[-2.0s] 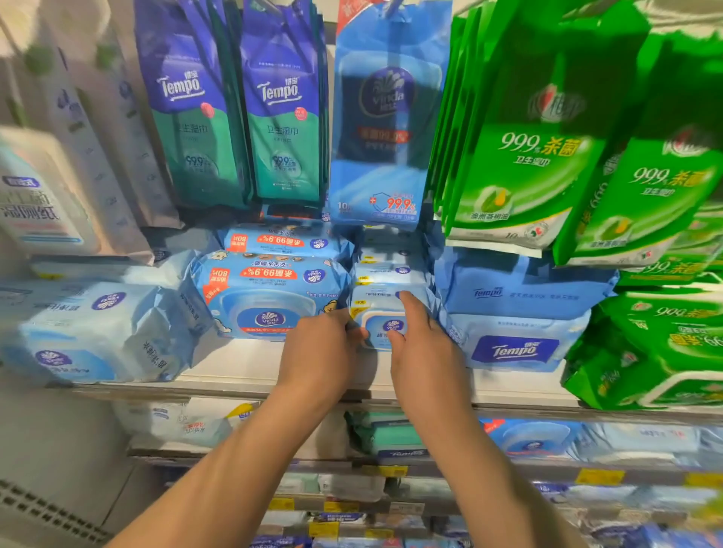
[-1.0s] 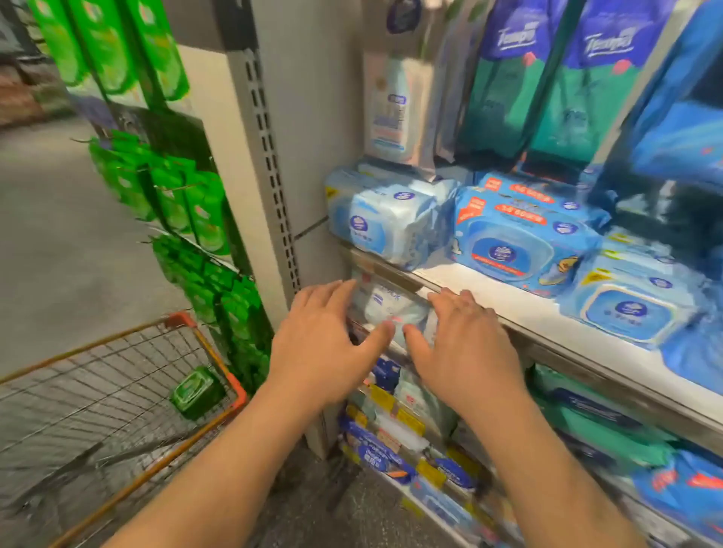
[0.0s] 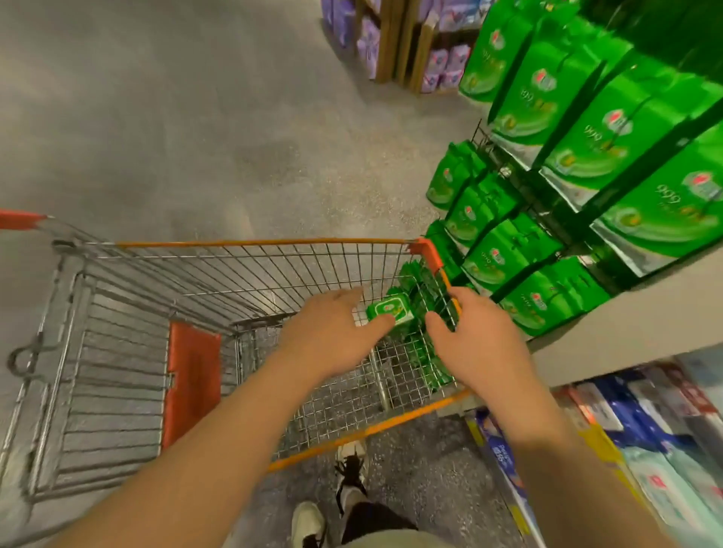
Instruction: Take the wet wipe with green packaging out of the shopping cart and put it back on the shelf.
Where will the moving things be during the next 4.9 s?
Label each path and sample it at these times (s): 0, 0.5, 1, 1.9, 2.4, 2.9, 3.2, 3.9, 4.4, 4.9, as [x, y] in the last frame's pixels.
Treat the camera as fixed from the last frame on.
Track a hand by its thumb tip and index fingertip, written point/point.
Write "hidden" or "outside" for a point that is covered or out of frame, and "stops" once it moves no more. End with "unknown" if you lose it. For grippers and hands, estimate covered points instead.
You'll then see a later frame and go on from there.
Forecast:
green wet wipe packs with white-rimmed lid: [391, 311] [391, 311] [387, 314] [385, 269] outside hidden hidden hidden hidden hidden
left hand: [395, 310]/[365, 279] [365, 298]/[359, 308] [383, 299]/[375, 321] [378, 264]/[383, 262] outside unknown
right hand: [427, 313]/[449, 291] [395, 293]/[409, 285] [381, 311]/[403, 306] [386, 259]/[398, 262] outside unknown

